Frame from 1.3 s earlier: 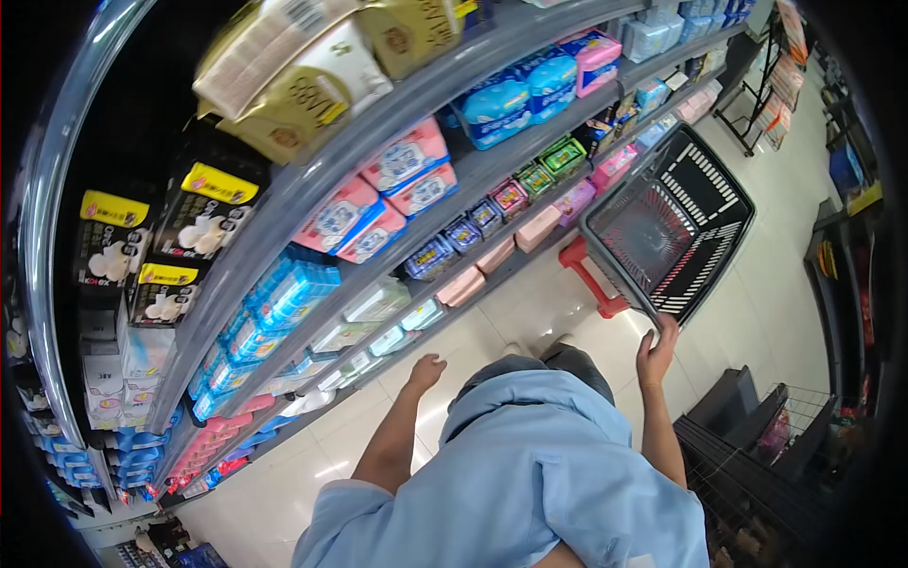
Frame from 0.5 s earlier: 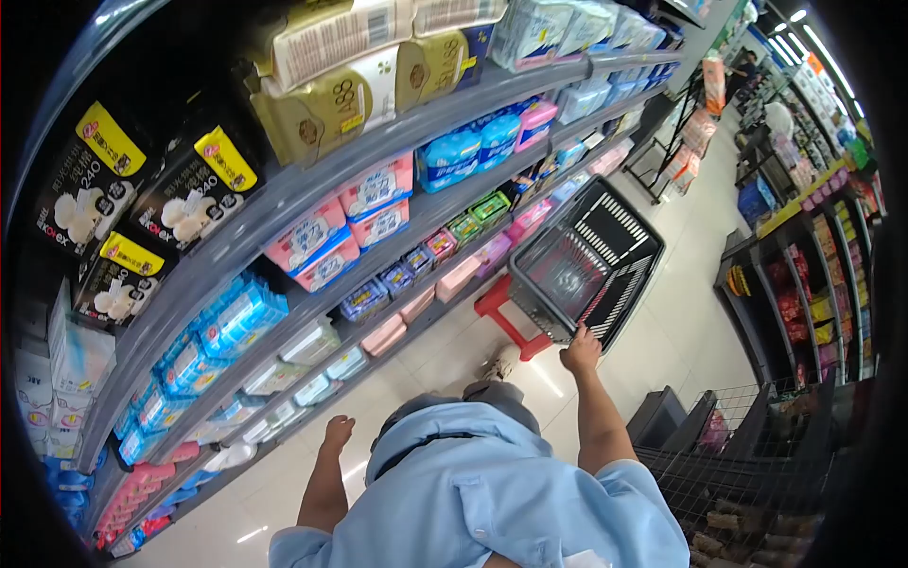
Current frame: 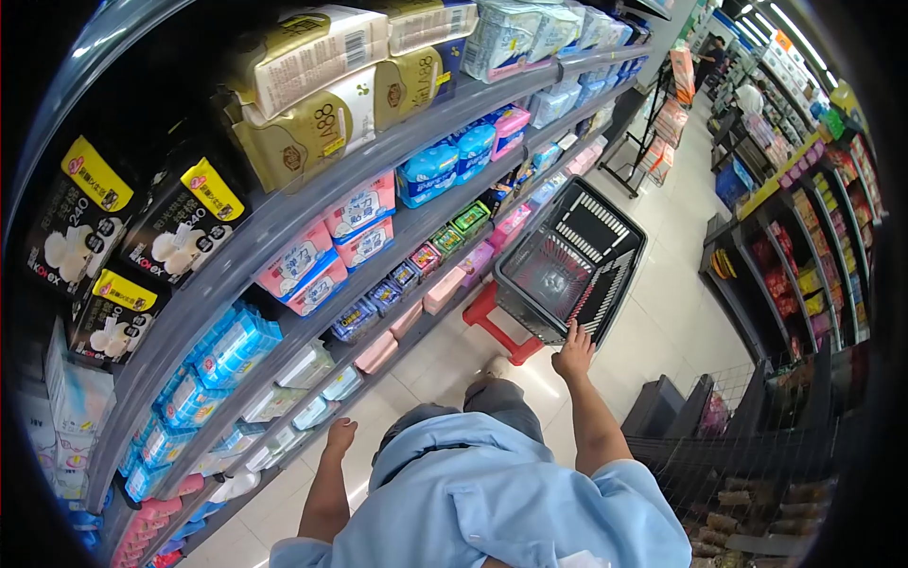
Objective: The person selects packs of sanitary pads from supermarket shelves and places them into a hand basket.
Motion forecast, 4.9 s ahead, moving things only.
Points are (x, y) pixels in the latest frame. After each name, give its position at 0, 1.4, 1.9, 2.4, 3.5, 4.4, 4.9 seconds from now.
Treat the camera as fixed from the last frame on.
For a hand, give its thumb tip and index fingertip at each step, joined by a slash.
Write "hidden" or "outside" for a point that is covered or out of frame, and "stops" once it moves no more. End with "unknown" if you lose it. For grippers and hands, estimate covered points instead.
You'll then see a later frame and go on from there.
black plastic shopping basket: (570, 264) (537, 318) (520, 343) (520, 346) (476, 388) stops
left hand: (356, 422)/(349, 420) (375, 455)/(368, 452) (396, 437)/(386, 431) (381, 438)/(371, 431) (308, 468)/(306, 461) (376, 451)/(389, 453) (380, 431)/(383, 441)
right hand: (562, 353)/(577, 321) (520, 414)/(525, 402) (500, 454)/(500, 432) (503, 454)/(503, 433) (451, 491)/(456, 481) (452, 496)/(453, 481) (440, 490)/(442, 467)

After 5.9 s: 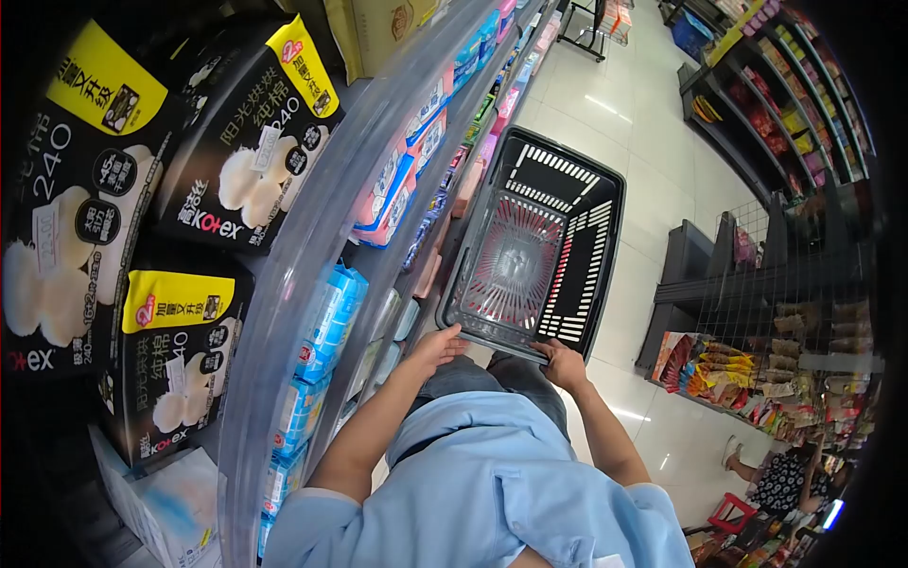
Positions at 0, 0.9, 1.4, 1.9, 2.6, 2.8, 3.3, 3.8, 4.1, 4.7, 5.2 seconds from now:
black plastic shopping basket: (533, 246) (531, 250) (527, 253) (521, 272) (526, 262) (533, 249) stops
white and green sanitary pad pack: (384, 315) (384, 315) (376, 301) (370, 302) (382, 303) (408, 334) (503, 382) (540, 264) (527, 265) (526, 270) (531, 263)
white and green sanitary pad pack: (363, 366) (363, 366) (363, 366) (363, 366) (363, 366) (363, 366) (363, 366) (363, 366) (361, 355) (369, 371) (529, 395)
left hand: (460, 324)/(465, 336) (453, 328)/(444, 330) (397, 321)/(353, 308) (387, 321)/(345, 298) (400, 327)/(367, 294) (425, 362)/(396, 334) (509, 409)/(501, 364) (386, 387)/(346, 364) (372, 377)/(326, 361) (378, 400)/(336, 383) (516, 425)/(496, 377)
right hand: (544, 367)/(534, 345) (541, 369)/(540, 344) (541, 370)/(544, 348) (540, 369)/(542, 344) (541, 368)/(543, 344) (541, 370)/(546, 331) (548, 389)/(522, 352) (555, 285)/(580, 243) (533, 275)/(563, 249) (531, 296)/(560, 258) (556, 420)/(537, 376)

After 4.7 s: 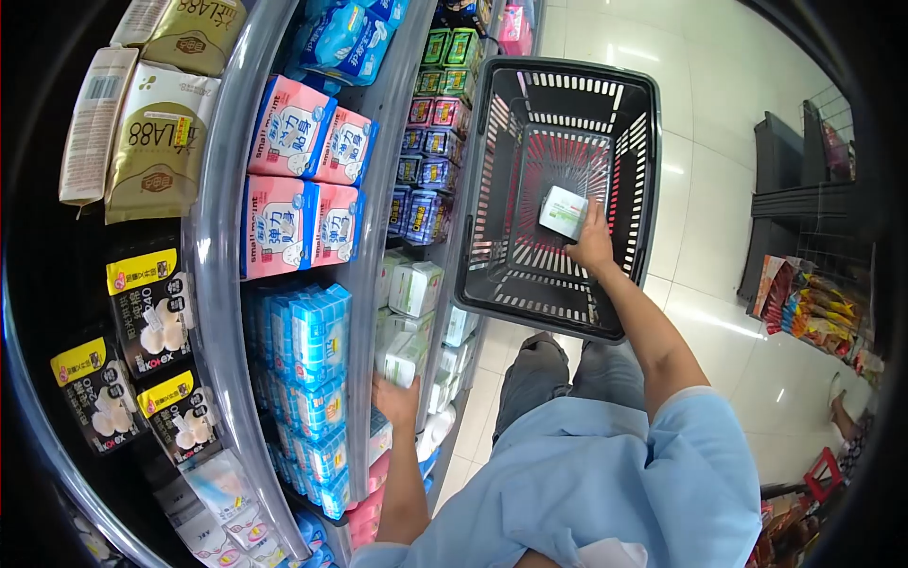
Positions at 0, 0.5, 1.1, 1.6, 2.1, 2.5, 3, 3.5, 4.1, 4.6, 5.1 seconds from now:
white and green sanitary pad pack: (402, 355) (506, 393) (550, 255) (544, 238) (564, 248) (561, 261) (563, 265) stops
white and green sanitary pad pack: hidden hidden hidden (398, 282) (393, 285) (389, 284) (399, 285) (435, 335) (524, 390) (563, 257) (559, 232)
left hand: (416, 380)/(373, 370) (512, 420)/(473, 376) (422, 335)/(388, 321) (399, 296)/(380, 297) (386, 280)/(367, 278) (387, 272)/(367, 271) (401, 287)/(382, 292) (443, 354)/(401, 349) (537, 396)/(503, 343) (457, 357)/(412, 335) (389, 334)/(378, 338)
right hand: (568, 249)/(595, 197) (539, 426)/(491, 389) (568, 293)/(569, 233) (556, 268)/(560, 222) (580, 258)/(589, 233) (581, 269)/(584, 248) (575, 295)/(581, 247) (578, 296)/(576, 258) (549, 408)/(503, 346) (580, 282)/(597, 214) (566, 250)/(597, 201)

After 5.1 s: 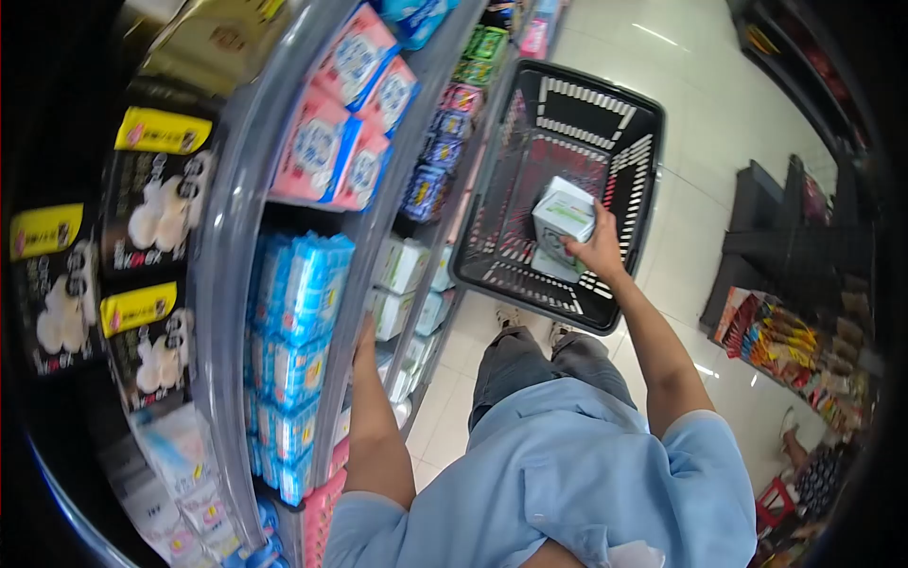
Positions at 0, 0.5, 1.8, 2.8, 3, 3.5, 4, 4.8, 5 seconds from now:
white and green sanitary pad pack: (563, 223) (571, 199) (586, 154) stops
white and green sanitary pad pack: hidden hidden (372, 313) (471, 376) (488, 364) (587, 228) (556, 217) (523, 223) (523, 222)
left hand: (370, 307)/(355, 311) (355, 295)/(344, 299) (381, 317)/(364, 312) (480, 401)/(426, 370) (509, 387)/(457, 335) (423, 324)/(385, 302) (406, 324)/(369, 306) (403, 322)/(369, 312) (404, 326)/(373, 319)
right hand: (566, 241)/(600, 201) (585, 194)/(618, 197) (566, 222)/(578, 219) (509, 393)/(467, 326) (519, 395)/(477, 318) (599, 228)/(638, 211) (575, 207)/(572, 222) (527, 244)/(531, 246) (528, 258)/(530, 252)

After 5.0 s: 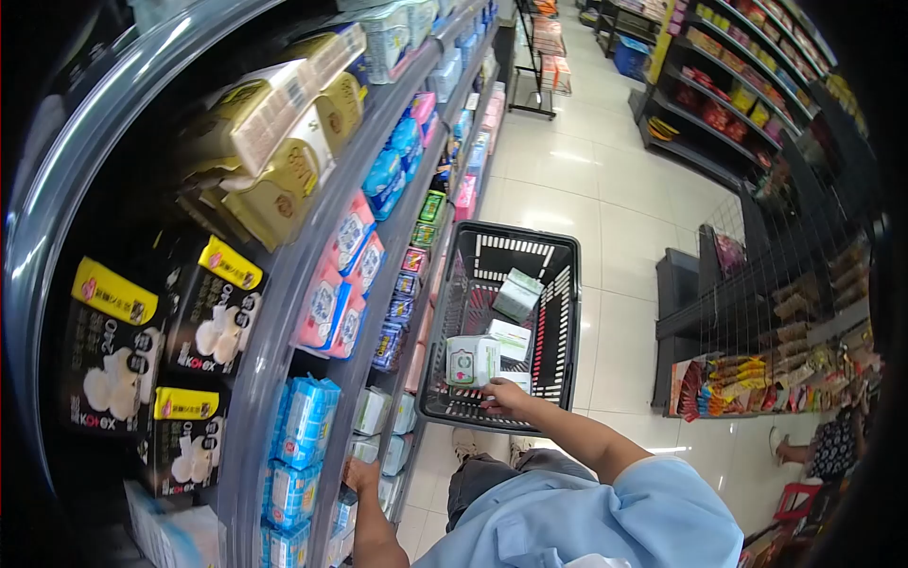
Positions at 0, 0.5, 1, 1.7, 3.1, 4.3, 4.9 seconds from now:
white and green sanitary pad pack: (363, 450) (403, 473) (483, 463) (520, 394) (520, 364) stops
white and green sanitary pad pack: (372, 410) (372, 410) (372, 410) (372, 410) (369, 411) (455, 459) (528, 359)
left hand: (378, 461)/(347, 457) (421, 497)/(373, 488) (490, 489)/(448, 452) (456, 462)/(419, 434) (379, 422)/(345, 405) (462, 488)/(403, 467) (458, 442)/(433, 428)
right hand: (481, 389)/(482, 384) (497, 419)/(495, 396) (517, 483)/(481, 426) (535, 412)/(539, 380) (537, 402)/(530, 406) (495, 472)/(466, 426) (542, 347)/(532, 354)

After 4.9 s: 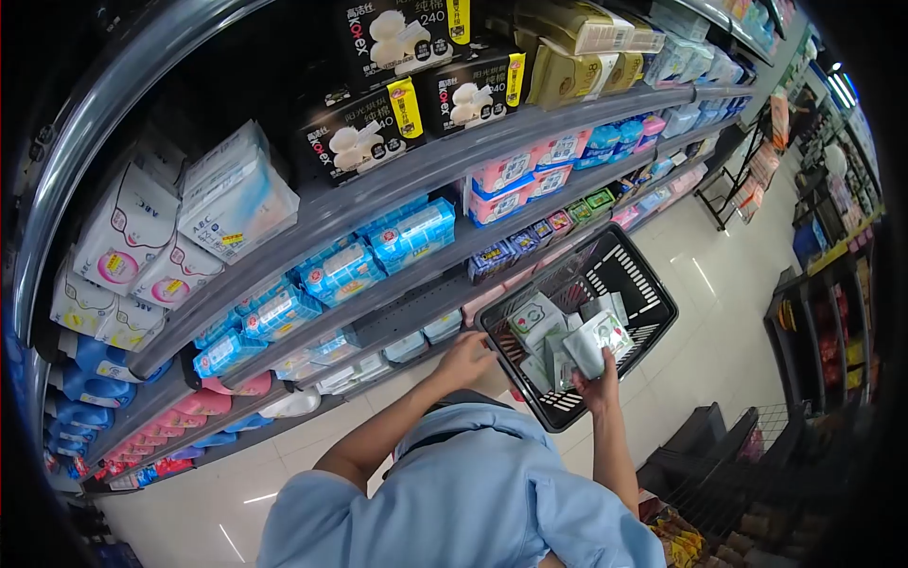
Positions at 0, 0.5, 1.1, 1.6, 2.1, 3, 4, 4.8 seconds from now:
white and green sanitary pad pack: (597, 342) (596, 322) (594, 291) stops
white and green sanitary pad pack: hidden hidden hidden hidden hidden (396, 304) (462, 373) (610, 320)
left hand: (495, 357)/(485, 333) (427, 338)/(415, 325) (397, 293)/(386, 280) (398, 310)/(384, 299) (401, 304)/(386, 295) (396, 306)/(381, 298) (447, 399)/(437, 348) (431, 328)/(420, 305)
right hand: (608, 349)/(591, 352) (609, 328)/(603, 333) (598, 338)/(593, 343) (569, 386)/(563, 388) (559, 393)/(555, 393) (556, 393)/(554, 394) (505, 402)/(529, 347) (619, 331)/(616, 339)

